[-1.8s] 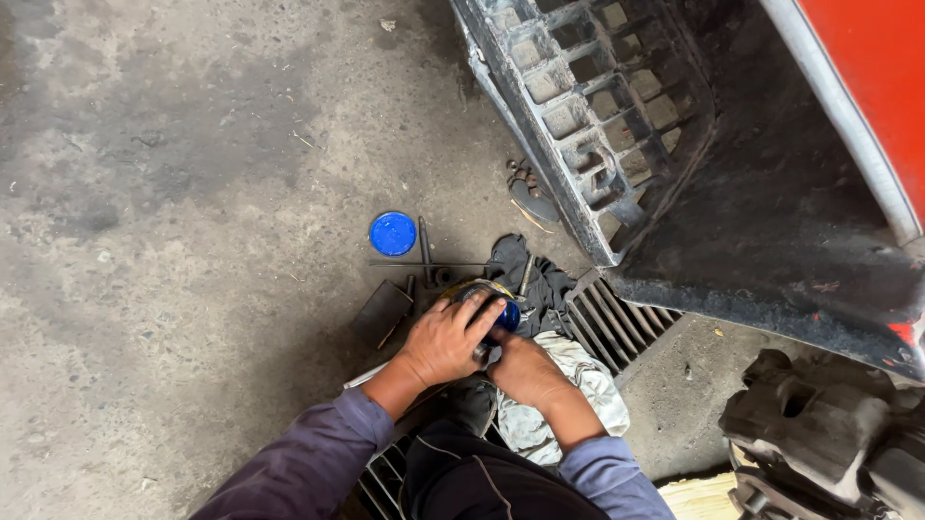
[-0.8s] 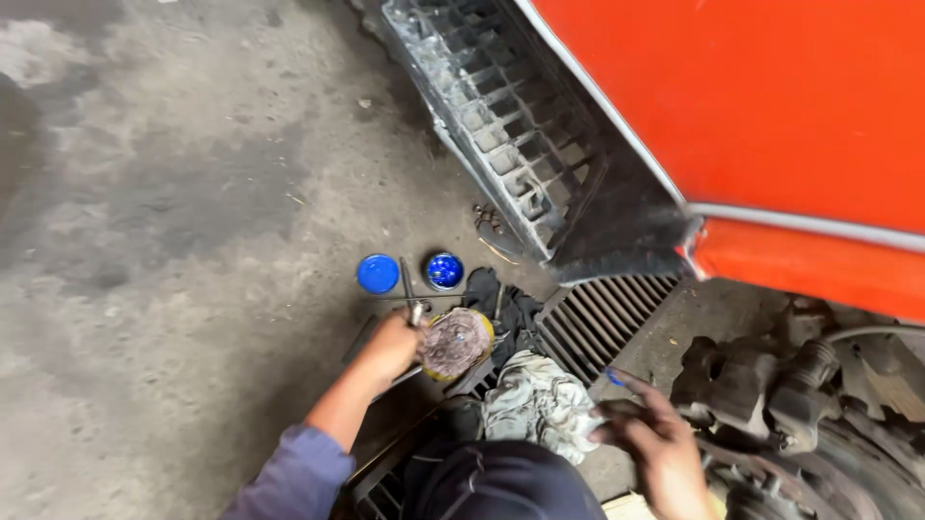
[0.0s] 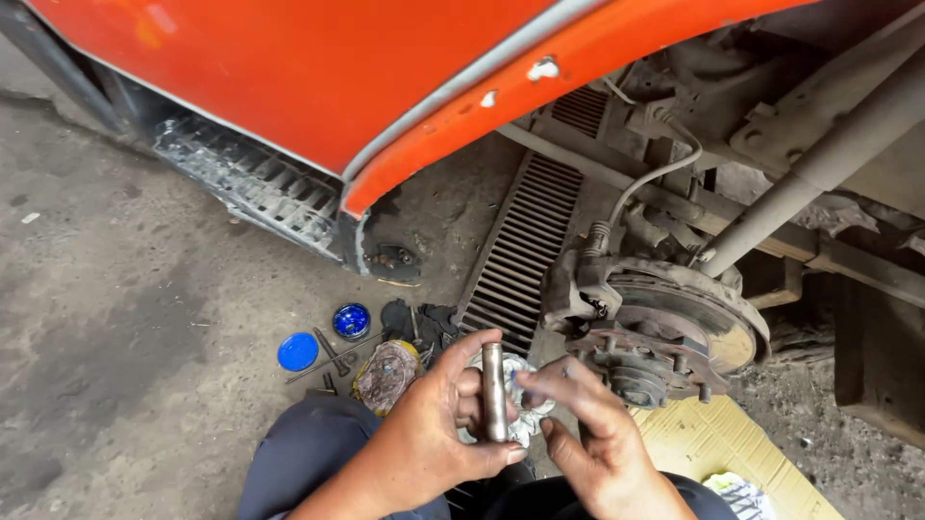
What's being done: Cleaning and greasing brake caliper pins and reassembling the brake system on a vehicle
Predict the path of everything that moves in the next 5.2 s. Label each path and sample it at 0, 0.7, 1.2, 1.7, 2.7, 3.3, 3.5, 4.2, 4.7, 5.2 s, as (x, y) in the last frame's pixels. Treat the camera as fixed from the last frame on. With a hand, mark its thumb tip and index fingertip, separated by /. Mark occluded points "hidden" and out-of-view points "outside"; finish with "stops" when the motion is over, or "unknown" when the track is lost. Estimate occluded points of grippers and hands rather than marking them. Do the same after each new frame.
steel caliper slide pin: (494, 391) (520, 395) (507, 391) (498, 385) (517, 403) (508, 396) (517, 414) (517, 386) (529, 404) (523, 414)
left hand: (519, 458)/(501, 339) (532, 457)/(530, 343) (504, 439)/(511, 334) (508, 433)/(491, 343) (531, 476)/(525, 352) (501, 462)/(535, 356) (505, 471)/(550, 368) (492, 418)/(543, 358) (535, 457)/(548, 362) (535, 478)/(522, 371)
right hand: (543, 424)/(519, 376) (554, 414)/(523, 389) (549, 412)/(530, 385) (537, 406)/(519, 373) (560, 427)/(536, 398) (546, 449)/(536, 405) (553, 432)/(546, 374) (515, 449)/(540, 378) (523, 457)/(542, 374) (559, 450)/(504, 436)

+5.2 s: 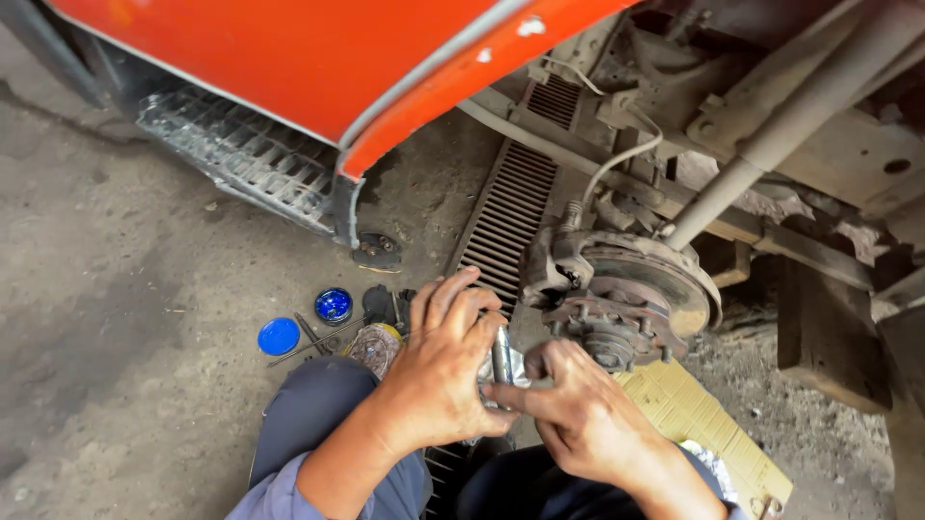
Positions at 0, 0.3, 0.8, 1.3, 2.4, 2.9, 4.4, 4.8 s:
steel caliper slide pin: (502, 364) (503, 381) (516, 384) (509, 341) (508, 356) (511, 403) (496, 365) (492, 354)
left hand: (512, 421)/(501, 325) (512, 438)/(502, 344) (524, 452)/(523, 353) (483, 358)/(529, 332) (480, 349)/(546, 336) (487, 427)/(536, 376) (474, 387)/(520, 338) (456, 370)/(508, 343)
right hand: (534, 395)/(485, 384) (545, 379)/(497, 369) (543, 430)/(512, 407) (502, 418)/(520, 351) (512, 364)/(527, 334) (522, 422)/(496, 384) (513, 412)/(519, 338) (526, 420)/(534, 356)

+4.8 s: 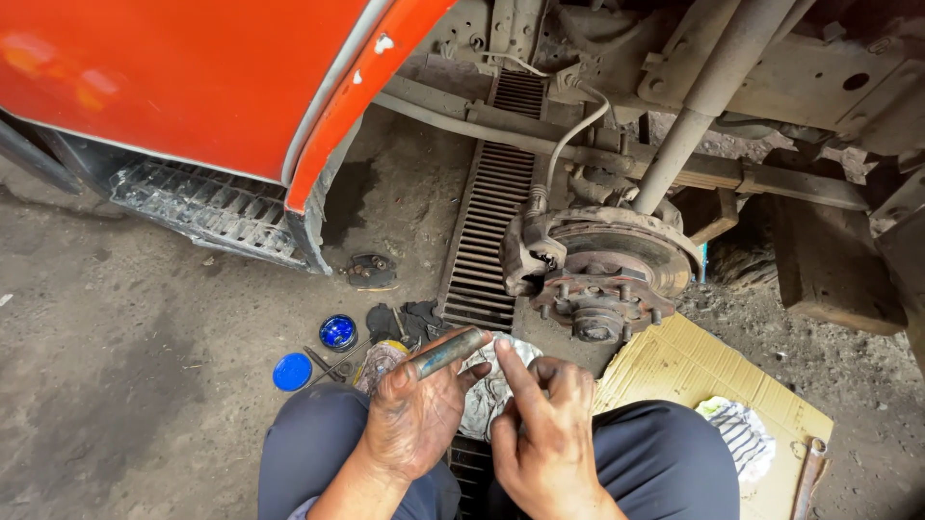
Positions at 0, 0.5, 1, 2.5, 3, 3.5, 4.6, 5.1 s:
steel caliper slide pin: (448, 352) (447, 355) (464, 352) (482, 380) (492, 398) (506, 389) (562, 411) (609, 369)
left hand: (412, 375)/(465, 339) (423, 372)/(469, 336) (472, 405)/(464, 315) (502, 434)/(474, 342) (511, 444)/(481, 364) (532, 443)/(492, 350) (582, 472)/(561, 362) (468, 212)/(474, 231)
right hand: (506, 409)/(497, 347) (481, 415)/(477, 340) (490, 417)/(482, 369) (549, 455)/(489, 411) (521, 421)/(488, 360) (585, 471)/(525, 421) (561, 458)/(563, 427) (617, 408)/(608, 386)

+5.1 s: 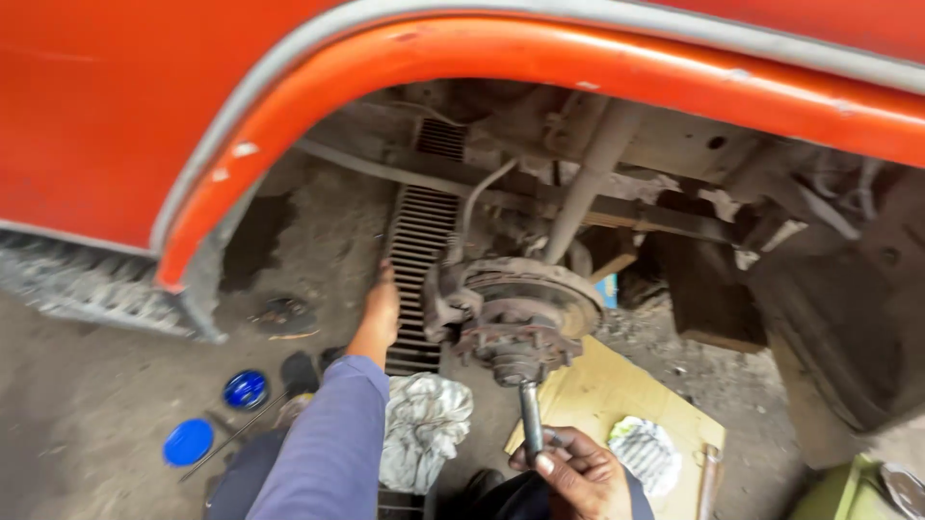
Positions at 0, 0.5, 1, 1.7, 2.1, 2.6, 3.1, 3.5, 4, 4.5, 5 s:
steel caliper slide pin: (532, 422) (533, 434) (518, 425) (439, 245) (453, 217) (453, 213) (443, 213) hidden hidden hidden hidden
grey brake caliper: (448, 300) (445, 300) (398, 271) (423, 234) (433, 237) (431, 243) (423, 246) (428, 250) (431, 249) stops
left hand: (391, 260)/(398, 276) (419, 269)/(441, 279) (344, 214)/(352, 222) (408, 178)/(396, 167) (441, 164)/(425, 147) (442, 164)/(432, 148) (436, 160)/(423, 144) (437, 157)/(425, 142) (441, 160)/(429, 146) (447, 163)/(435, 148) (449, 162)/(435, 148)
right hand: (541, 463)/(532, 439) (546, 469)/(536, 448) (530, 452)/(519, 430) (447, 271)/(455, 264) (463, 231)/(475, 230) (464, 233)/(480, 239) (428, 234)/(461, 235) (418, 215)/(467, 207) (430, 216)/(477, 203) (426, 202)/(478, 191) (428, 200)/(480, 188)

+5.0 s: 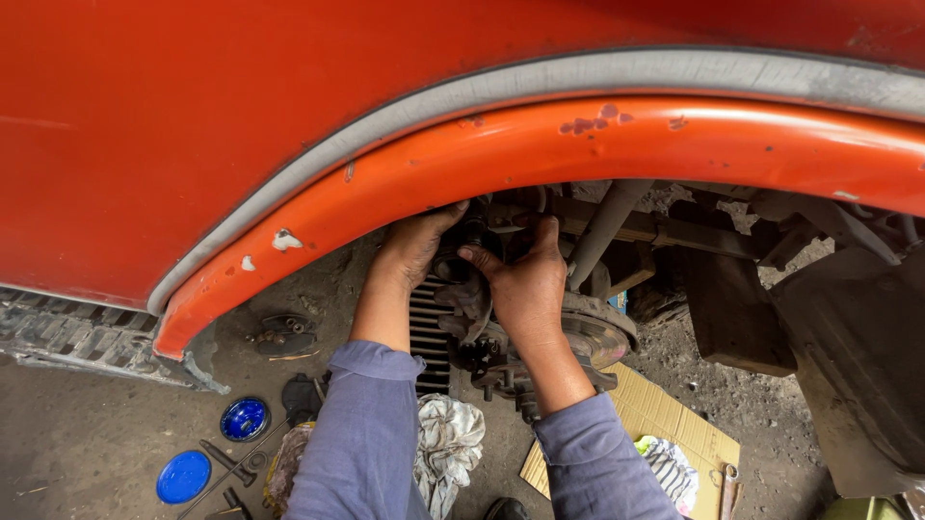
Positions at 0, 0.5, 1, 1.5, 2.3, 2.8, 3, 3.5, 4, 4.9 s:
grey brake caliper: (465, 286) (464, 287) (464, 286) (465, 285) (460, 283) (457, 283) (457, 284) (459, 283) (458, 282) (456, 251)
left hand: (482, 193)/(461, 173) (483, 191)/(464, 172) (476, 192)/(462, 176) (477, 195)/(463, 179) (481, 186)/(462, 178) (477, 182)/(465, 180) (474, 183)/(471, 176) (476, 183)/(474, 174) (482, 185)/(478, 179) (456, 171)/(471, 166)
right hand: (463, 240)/(520, 225) (462, 240)/(520, 222) (464, 239)/(521, 219) (464, 237)/(522, 216) (462, 236)/(520, 220) (458, 233)/(510, 222) (460, 239)/(509, 228) (465, 239)/(498, 237) (457, 245)/(497, 240) (453, 269)/(482, 269)

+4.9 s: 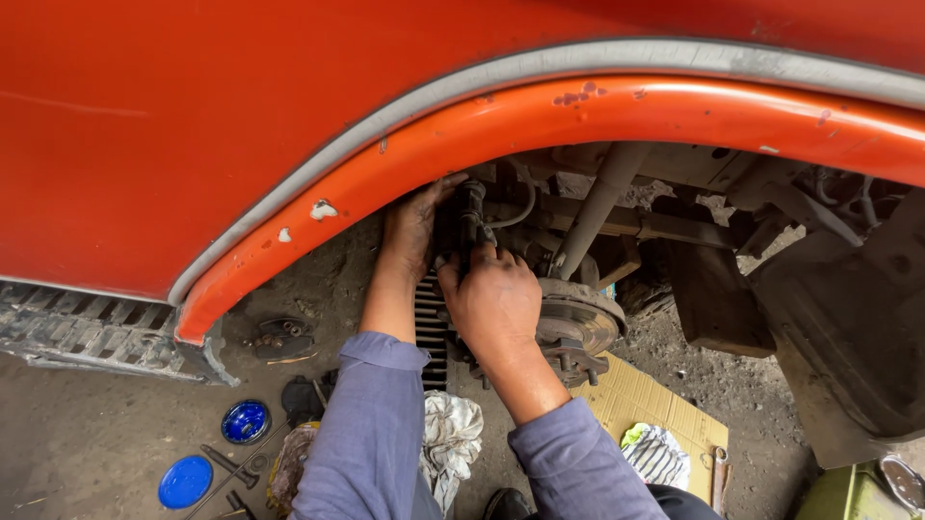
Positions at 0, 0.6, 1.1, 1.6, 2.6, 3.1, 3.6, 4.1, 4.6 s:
steel caliper slide pin: (478, 240) (534, 335) (523, 467) (558, 431) (461, 455) outside outside outside outside
grey brake caliper: (454, 246) (466, 262) (402, 301) (416, 318) (480, 340) stops
left hand: (451, 169)/(465, 165) (433, 180)/(455, 176) (333, 245)/(348, 254) (376, 283)/(405, 299) outside outside outside outside outside
right hand: (452, 262)/(479, 261) (557, 360)/(562, 386) (542, 456)/(569, 477) (588, 438)/(594, 464) (506, 467)/(500, 495) outside outside (433, 504)/(440, 501) (330, 474)/(300, 408)

